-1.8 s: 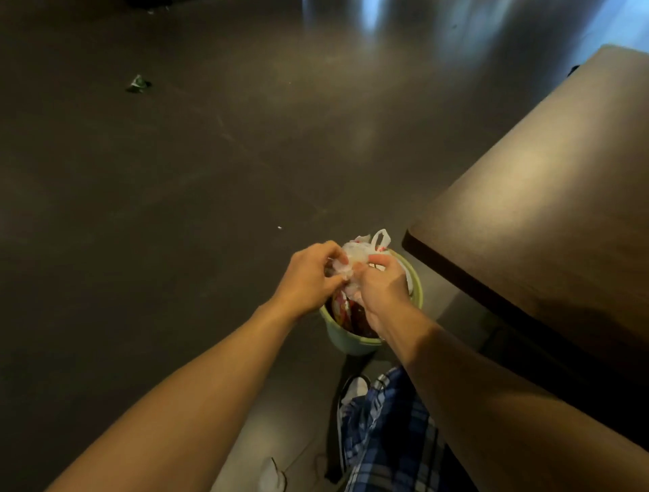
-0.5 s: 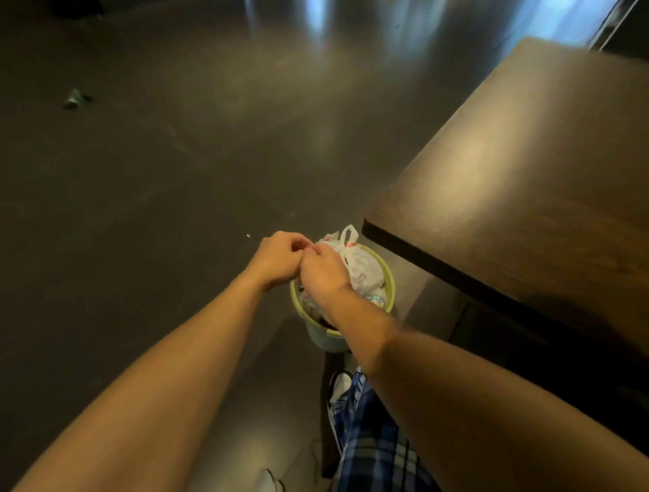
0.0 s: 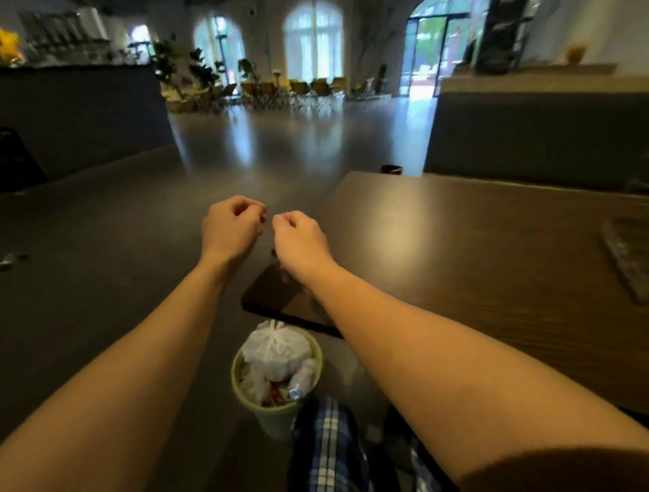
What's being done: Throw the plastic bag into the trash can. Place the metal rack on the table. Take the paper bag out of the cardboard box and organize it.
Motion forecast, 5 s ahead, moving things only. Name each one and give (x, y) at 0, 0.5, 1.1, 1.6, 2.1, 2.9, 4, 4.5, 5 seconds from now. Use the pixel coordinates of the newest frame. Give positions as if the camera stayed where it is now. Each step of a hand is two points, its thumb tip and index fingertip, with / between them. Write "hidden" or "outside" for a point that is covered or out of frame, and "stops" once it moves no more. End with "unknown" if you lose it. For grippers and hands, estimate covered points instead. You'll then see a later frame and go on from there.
metal wire rack: (631, 254) outside (643, 172) (430, 169) (414, 169) (405, 157) stops
left hand: (257, 214)/(270, 213) outside (607, 175)/(598, 174) (397, 165)/(396, 161) (381, 159)/(377, 157) outside outside outside outside

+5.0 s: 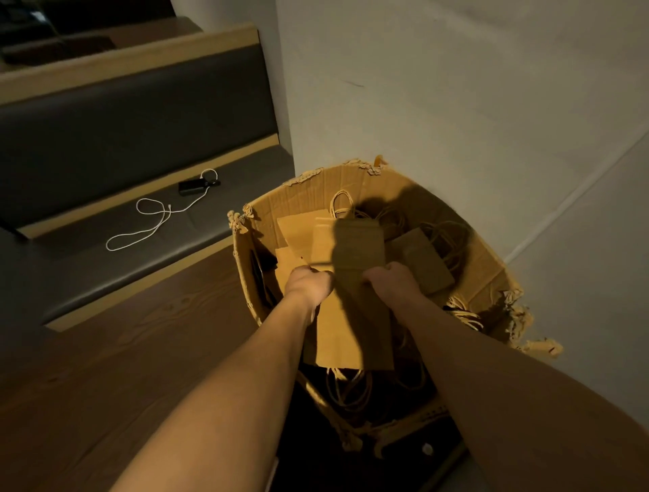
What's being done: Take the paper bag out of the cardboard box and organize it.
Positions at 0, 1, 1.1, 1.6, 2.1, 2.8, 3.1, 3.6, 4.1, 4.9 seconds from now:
bunch of brown paper bags: (352, 292) (61, 290) (35, 316) (10, 353) (60, 357) (158, 394) (169, 392) (198, 389) (218, 387) (224, 393)
left hand: (332, 276)/(326, 277) outside outside outside outside/(9, 347) (88, 397)/(59, 379) (126, 410)/(125, 416) (165, 412)/(173, 420) (188, 408)/(180, 384) (180, 230)/(189, 227)
right hand: (365, 273)/(372, 275) (104, 262)/(116, 249) (94, 289)/(93, 282) (67, 331)/(51, 309) (101, 333)/(122, 308) (166, 360)/(163, 347) (191, 367)/(186, 361) (214, 385)/(230, 373) (237, 379)/(252, 374) (202, 213)/(205, 215)

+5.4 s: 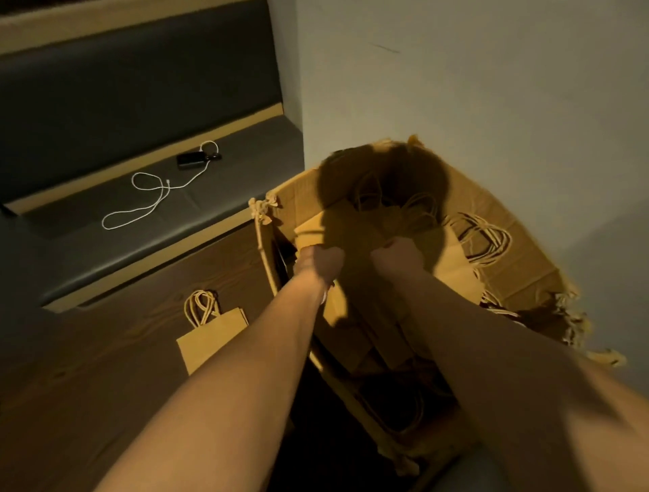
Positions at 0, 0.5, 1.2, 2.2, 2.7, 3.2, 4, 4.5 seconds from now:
bunch of brown paper bags: (360, 284) (361, 274) (337, 196) outside outside (38, 388) (36, 340) outside
left hand: (334, 256)/(332, 253) (324, 262)/(324, 261) (343, 203)/(337, 187) outside outside outside outside outside
right hand: (377, 253)/(380, 252) (375, 251)/(385, 251) (376, 175)/(372, 182) (92, 303)/(95, 305) (62, 331)/(37, 326) (51, 298)/(89, 316) (88, 301)/(108, 299) (65, 332)/(82, 342)

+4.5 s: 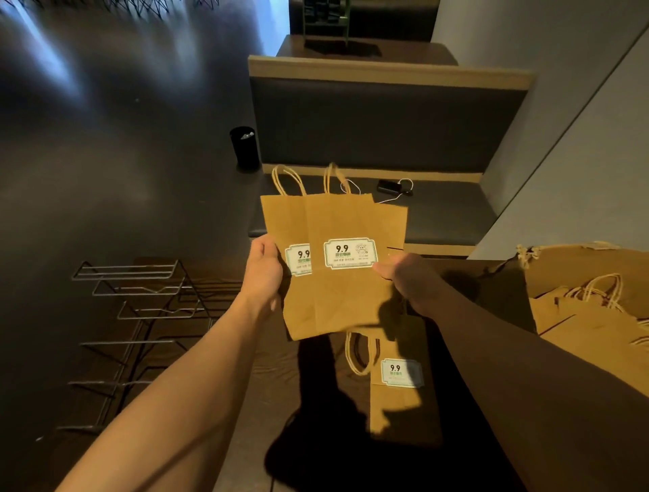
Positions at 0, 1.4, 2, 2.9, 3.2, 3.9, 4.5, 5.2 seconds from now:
bunch of brown paper bags: (337, 264) (343, 288) (339, 315) (326, 365) (323, 367) (345, 363) (351, 366) (354, 365)
left hand: (273, 239)/(288, 241) (331, 287)/(326, 269) (329, 300)/(315, 290) (308, 456)/(323, 364) (300, 445)/(317, 370) (343, 397)/(325, 369) (339, 386)/(327, 369) (390, 307)/(396, 303)
right hand: (374, 265)/(378, 277) (364, 243)/(404, 230) (361, 316)/(364, 294) (352, 377)/(353, 374) (353, 382)/(349, 377) (378, 379)/(377, 377) (381, 386)/(381, 382) (412, 305)/(406, 308)

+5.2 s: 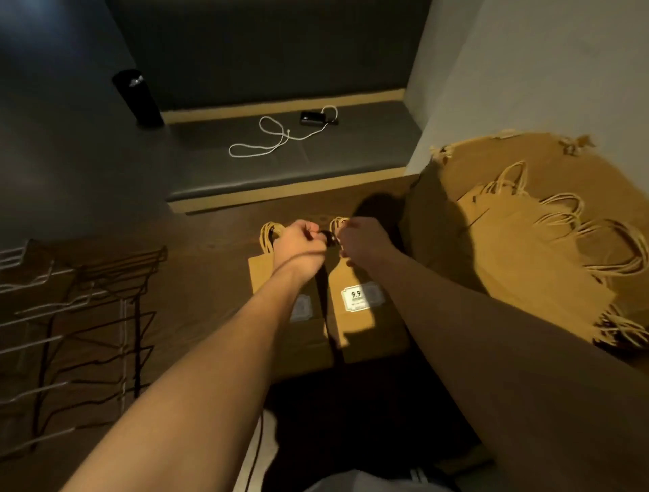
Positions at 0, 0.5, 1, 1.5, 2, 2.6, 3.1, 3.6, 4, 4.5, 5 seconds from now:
bunch of brown paper bags: (527, 264) (556, 257) (518, 262) (544, 230) (497, 163) (269, 206) (303, 222) (327, 253) (310, 246) (307, 240) (304, 241)
left hand: (317, 236)/(323, 231) (518, 208)/(499, 208) (504, 263)/(450, 243) (506, 218)/(509, 201) (446, 154)/(436, 143) (254, 215)/(250, 236) (211, 195)/(271, 204) (300, 243)/(301, 256) (258, 224)/(274, 228) (244, 220)/(265, 221) (260, 218)/(277, 221)
right hand: (338, 229)/(334, 234) (542, 202)/(530, 208) (529, 273)/(576, 246) (553, 206)/(581, 226) (522, 112)/(530, 132) (302, 193)/(321, 213) (349, 213)/(375, 176) (334, 214)/(361, 198) (345, 213)/(348, 196) (345, 215)/(335, 201) (344, 207)/(333, 197)

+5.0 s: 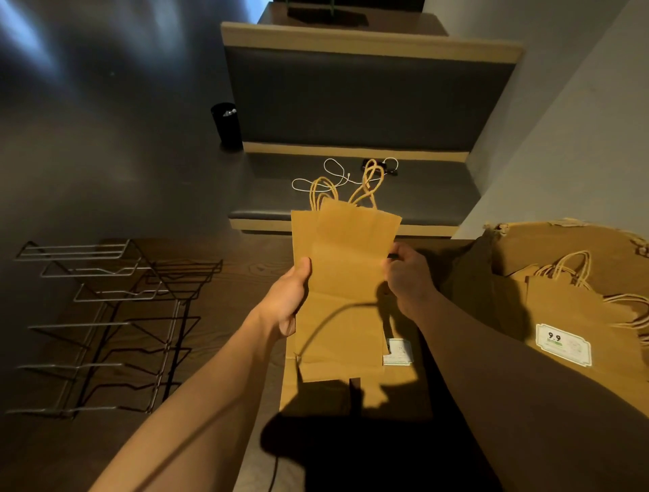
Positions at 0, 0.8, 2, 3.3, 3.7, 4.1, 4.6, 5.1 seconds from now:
bunch of brown paper bags: (343, 289) (339, 293) (393, 340) (417, 347) stops
brown paper bag with white label: (564, 345) (564, 345) (564, 345) (564, 345) (564, 345) (552, 346) (540, 346) (550, 355)
left hand: (307, 260)/(321, 264) (322, 263)/(310, 260) (366, 341)/(367, 341) (405, 292)/(401, 294) (492, 247)/(492, 254) unknown
right hand: (386, 264)/(377, 253) (356, 277)/(356, 273) (411, 323)/(410, 324) (397, 287)/(394, 288) (482, 237)/(483, 234) unknown

